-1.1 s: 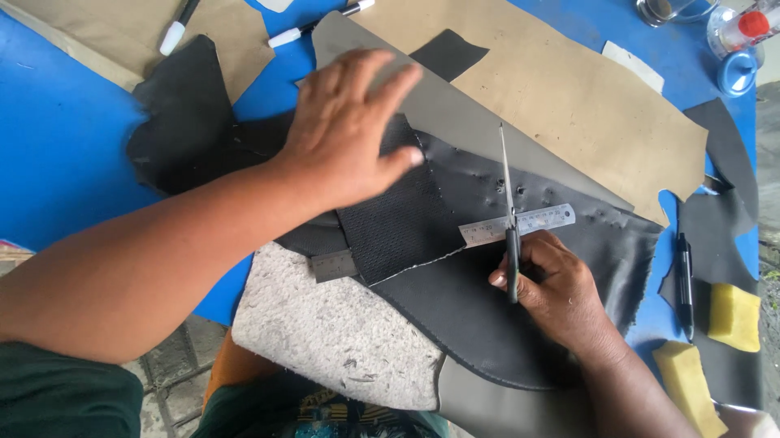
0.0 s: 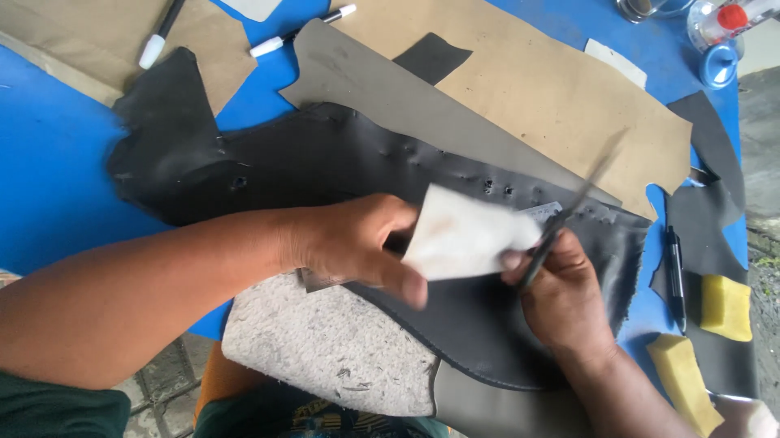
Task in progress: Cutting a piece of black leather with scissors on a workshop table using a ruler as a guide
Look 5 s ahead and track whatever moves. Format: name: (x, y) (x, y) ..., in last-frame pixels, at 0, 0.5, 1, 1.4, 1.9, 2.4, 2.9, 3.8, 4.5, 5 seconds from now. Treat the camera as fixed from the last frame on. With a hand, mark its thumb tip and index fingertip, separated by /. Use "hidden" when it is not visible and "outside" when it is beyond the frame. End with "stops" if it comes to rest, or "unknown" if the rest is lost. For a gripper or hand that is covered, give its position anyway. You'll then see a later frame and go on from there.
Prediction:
scissors with dark handles: (563, 219) (493, 243) (487, 252) (487, 259) (483, 256) (482, 253) (483, 250) (511, 205) (497, 224) (481, 232)
textured black leather square with white backing: (461, 234) (382, 192) (373, 202) (375, 206) (385, 211) (394, 221) (399, 237) (394, 258) (374, 225) (391, 220)
left hand: (436, 303)/(443, 267) (389, 183)/(404, 164) (370, 184)/(398, 173) (371, 187)/(393, 179) (385, 192)/(403, 190) (391, 200)/(390, 204) (397, 214)/(386, 223) (449, 245)/(446, 228) (420, 188)/(423, 179) (432, 172)/(438, 164)
right hand: (507, 260)/(531, 254) (485, 309)/(492, 287) (501, 326)/(512, 291) (502, 331)/(516, 311) (488, 325)/(502, 305) (482, 316)/(495, 301) (479, 311)/(491, 295) (492, 255)/(509, 253) (490, 277)/(502, 266) (482, 288)/(505, 275)

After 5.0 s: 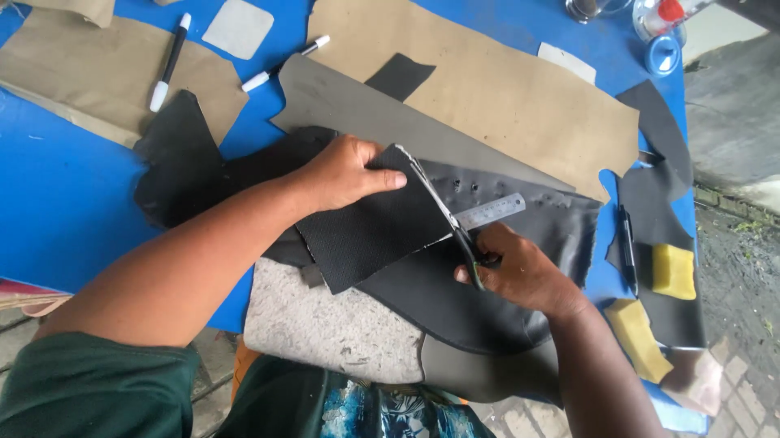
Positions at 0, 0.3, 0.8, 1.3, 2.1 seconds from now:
textured black leather square with white backing: (373, 220) (374, 220) (384, 236) (383, 242) (380, 243)
left hand: (404, 177)/(409, 169) (407, 172)/(412, 168) (421, 187)/(427, 186) (416, 199)/(424, 198) (419, 195)/(420, 204)
right hand: (456, 272)/(478, 259) (453, 275)/(473, 268) (449, 289)/(470, 278) stops

